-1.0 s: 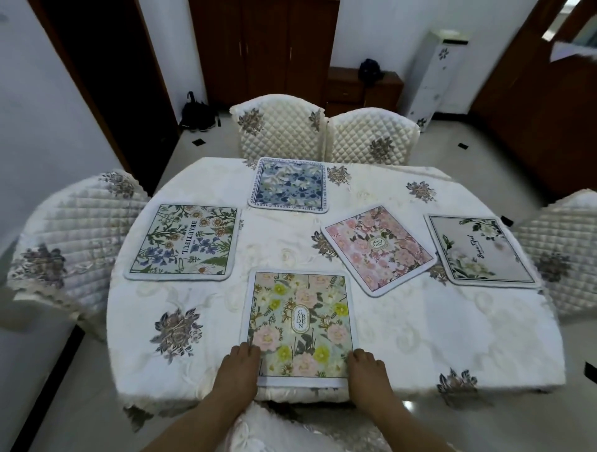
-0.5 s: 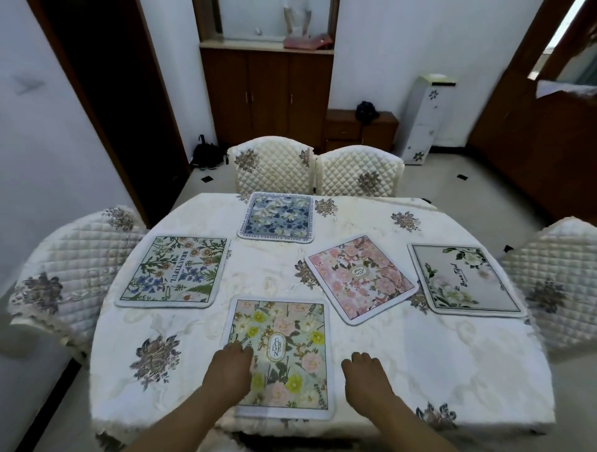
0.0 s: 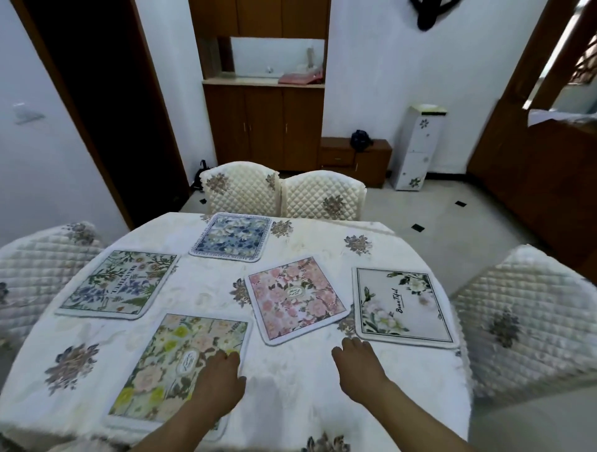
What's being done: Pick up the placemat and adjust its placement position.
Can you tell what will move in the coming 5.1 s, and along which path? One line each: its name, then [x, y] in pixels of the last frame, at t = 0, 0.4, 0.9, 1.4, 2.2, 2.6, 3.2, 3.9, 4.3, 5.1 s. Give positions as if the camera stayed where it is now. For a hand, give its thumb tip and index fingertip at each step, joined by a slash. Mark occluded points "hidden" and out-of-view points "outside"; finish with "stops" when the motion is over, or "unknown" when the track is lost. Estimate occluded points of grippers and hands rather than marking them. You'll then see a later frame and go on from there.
pink floral placemat: [295, 295] [295, 295] [295, 295] [295, 294] [301, 322] [291, 380] [308, 362] [466, 311] [582, 303] outside
left hand: [246, 372]/[237, 366] [268, 355]/[261, 344] [292, 367]/[281, 349] [286, 320]/[282, 335] [293, 355]/[293, 358] [259, 403]/[259, 408] [266, 374]/[263, 379] [445, 304]/[443, 312] [567, 282]/[567, 289] [581, 231]/[582, 233]
right hand: [349, 366]/[342, 355] [361, 351]/[352, 341] [373, 320]/[362, 314] [388, 312]/[376, 309] [364, 307]/[359, 306] [333, 344]/[334, 338] [352, 326]/[359, 329] [556, 299]/[553, 306] outside outside

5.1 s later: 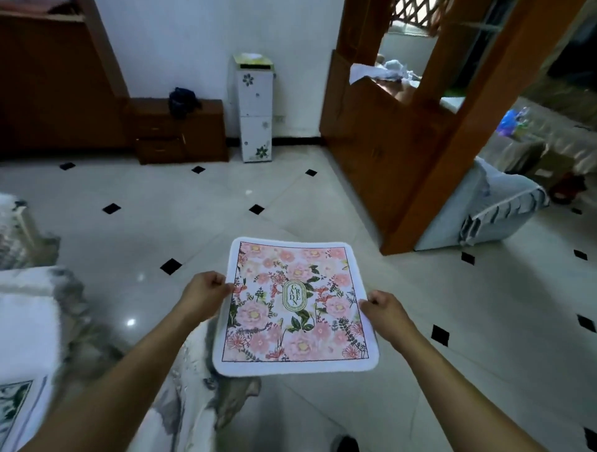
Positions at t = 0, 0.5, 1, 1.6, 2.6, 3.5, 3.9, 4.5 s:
pink floral placemat: [295, 298] [283, 248] [263, 167] [176, 133] outside outside outside outside
left hand: [233, 285]/[223, 295] [220, 264]/[220, 274] [213, 173]/[215, 178] [138, 146]/[142, 147] outside outside outside outside
right hand: [362, 301]/[371, 310] [330, 229]/[339, 231] [305, 156]/[314, 154] [202, 122]/[208, 117] outside outside outside outside

